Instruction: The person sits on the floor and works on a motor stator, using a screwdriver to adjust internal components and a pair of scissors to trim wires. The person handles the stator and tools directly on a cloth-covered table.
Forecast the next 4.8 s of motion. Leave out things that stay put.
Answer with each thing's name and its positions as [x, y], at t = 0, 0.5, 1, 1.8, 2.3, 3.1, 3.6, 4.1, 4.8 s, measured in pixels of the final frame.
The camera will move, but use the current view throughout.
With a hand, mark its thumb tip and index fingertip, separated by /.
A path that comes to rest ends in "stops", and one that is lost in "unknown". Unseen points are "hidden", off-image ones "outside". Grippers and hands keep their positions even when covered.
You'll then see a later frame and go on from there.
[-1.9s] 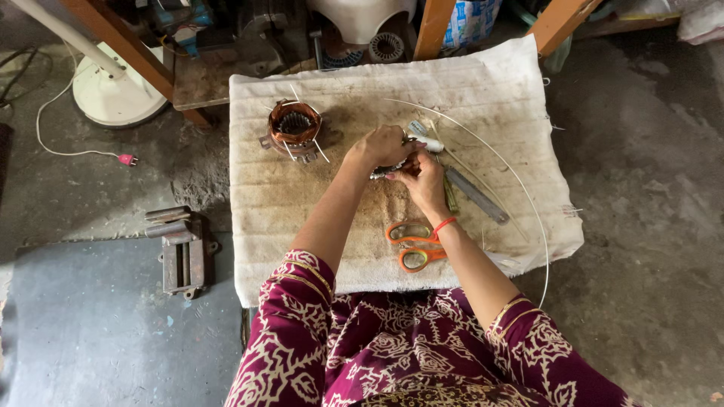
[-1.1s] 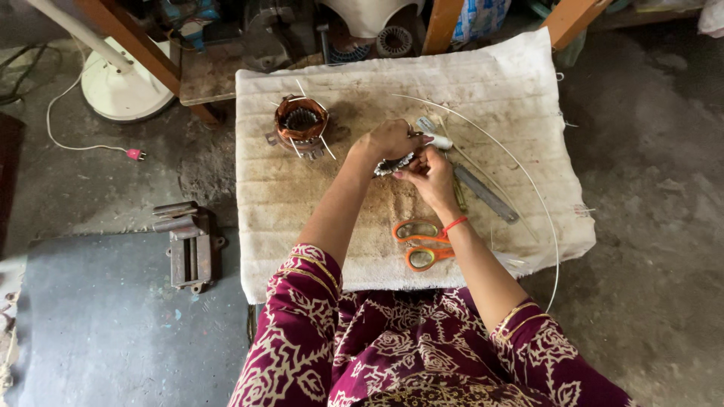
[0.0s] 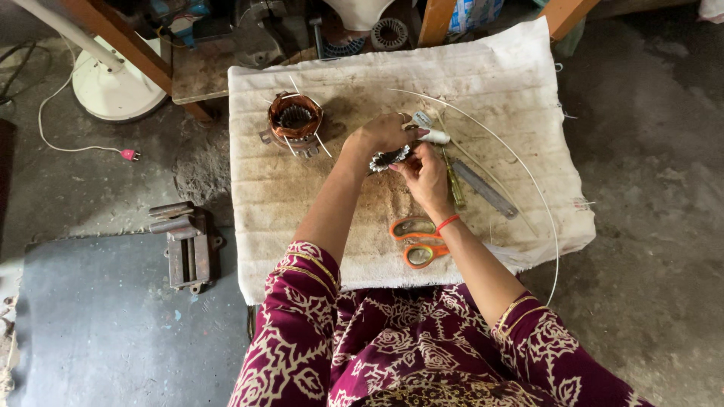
left hand: [429, 133]/[412, 132] [428, 133]/[398, 137] [430, 132]/[399, 135] [429, 134]/[399, 137] [427, 133]/[398, 135] [425, 134]/[398, 133] [427, 130]/[402, 126] [429, 132]/[399, 133] [429, 132]/[396, 130]
right hand: [396, 163]/[409, 158] [394, 164]/[410, 158] [389, 168]/[415, 162] [390, 166]/[409, 158] [397, 173]/[403, 173] [393, 169]/[395, 169] [392, 177]/[394, 165] stops

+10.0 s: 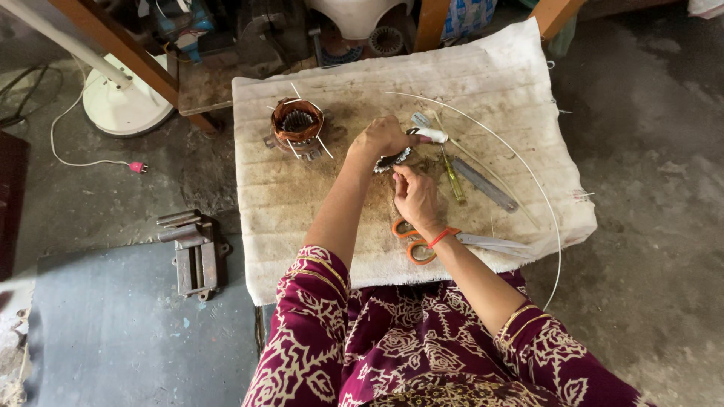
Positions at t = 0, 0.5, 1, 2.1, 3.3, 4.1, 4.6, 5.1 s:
left hand: [429, 142]/[394, 135] [426, 142]/[394, 137] [428, 140]/[394, 136] [430, 142]/[394, 141] [370, 147]/[375, 132] [368, 164]/[361, 142] [365, 166]/[354, 156] [364, 160]/[356, 146]
right hand: [398, 176]/[396, 168] [396, 176]/[396, 169] [394, 176]/[396, 169] [394, 176]/[395, 168] [404, 163]/[413, 150] [407, 129]/[409, 130] [408, 128]/[410, 130] [418, 131]/[418, 134]

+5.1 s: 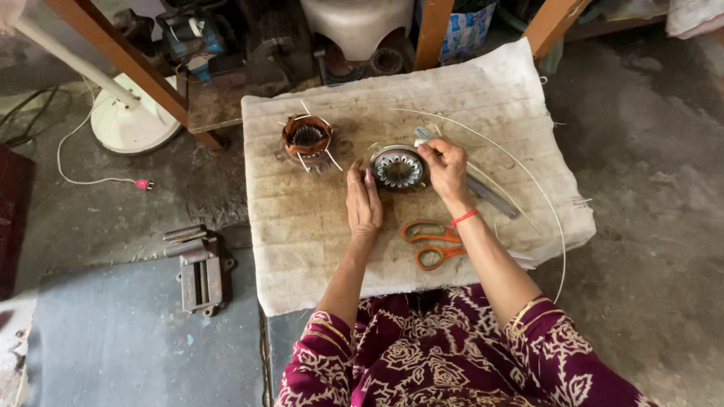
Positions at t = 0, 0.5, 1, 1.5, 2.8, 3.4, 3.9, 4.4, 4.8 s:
orange-handled scissors: [447, 244] [447, 244] [447, 244] [447, 244] [446, 209] [447, 164] [451, 154] [441, 160] [444, 155]
left hand: [367, 174]/[359, 160] [406, 194]/[362, 158] [395, 193]/[366, 177] [398, 190]/[363, 177] [396, 191]/[362, 171] stops
right hand: [419, 145]/[420, 148] [420, 151]/[418, 144] [418, 148]/[418, 135] [468, 167]/[474, 159] [435, 220]/[443, 199] [450, 173]/[456, 170] [446, 167]/[452, 157] [444, 171]/[450, 161] [442, 164]/[450, 164]

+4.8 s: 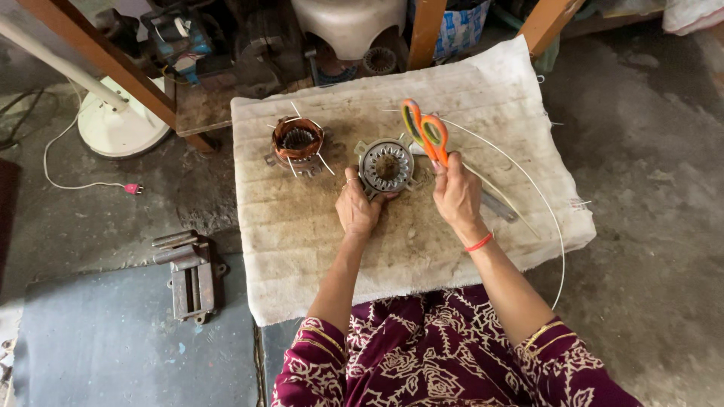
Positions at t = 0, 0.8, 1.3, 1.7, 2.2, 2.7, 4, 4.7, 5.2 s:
orange-handled scissors: [440, 156] [426, 159] [438, 161] [443, 187] stops
right hand: [437, 165]/[446, 165] [429, 166]/[435, 155] [428, 161]/[441, 151] [393, 151]/[384, 135] [395, 156]/[388, 137] [394, 156]/[390, 138] [393, 162]/[394, 139] [394, 162]/[390, 138] [394, 152]/[393, 139]

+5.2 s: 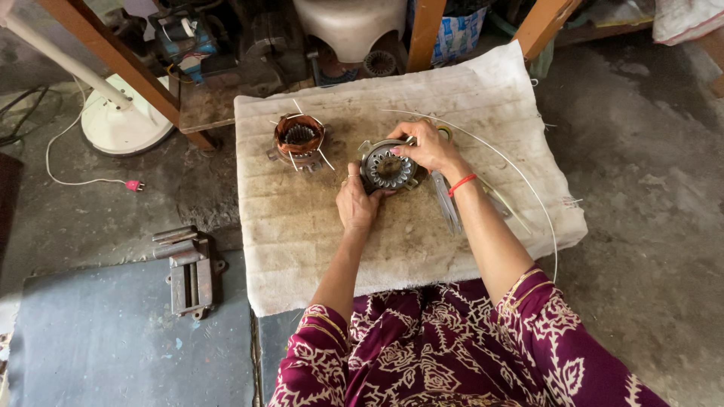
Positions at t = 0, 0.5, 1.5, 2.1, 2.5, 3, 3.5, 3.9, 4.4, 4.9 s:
right hand: [392, 152]/[391, 140] [392, 152]/[390, 131] [387, 155]/[383, 135] [387, 153]/[383, 125] [393, 145]/[372, 123] [402, 155]/[405, 122] [402, 160]/[401, 135] [400, 160]/[407, 133] [403, 161]/[404, 130] [403, 162]/[387, 125]

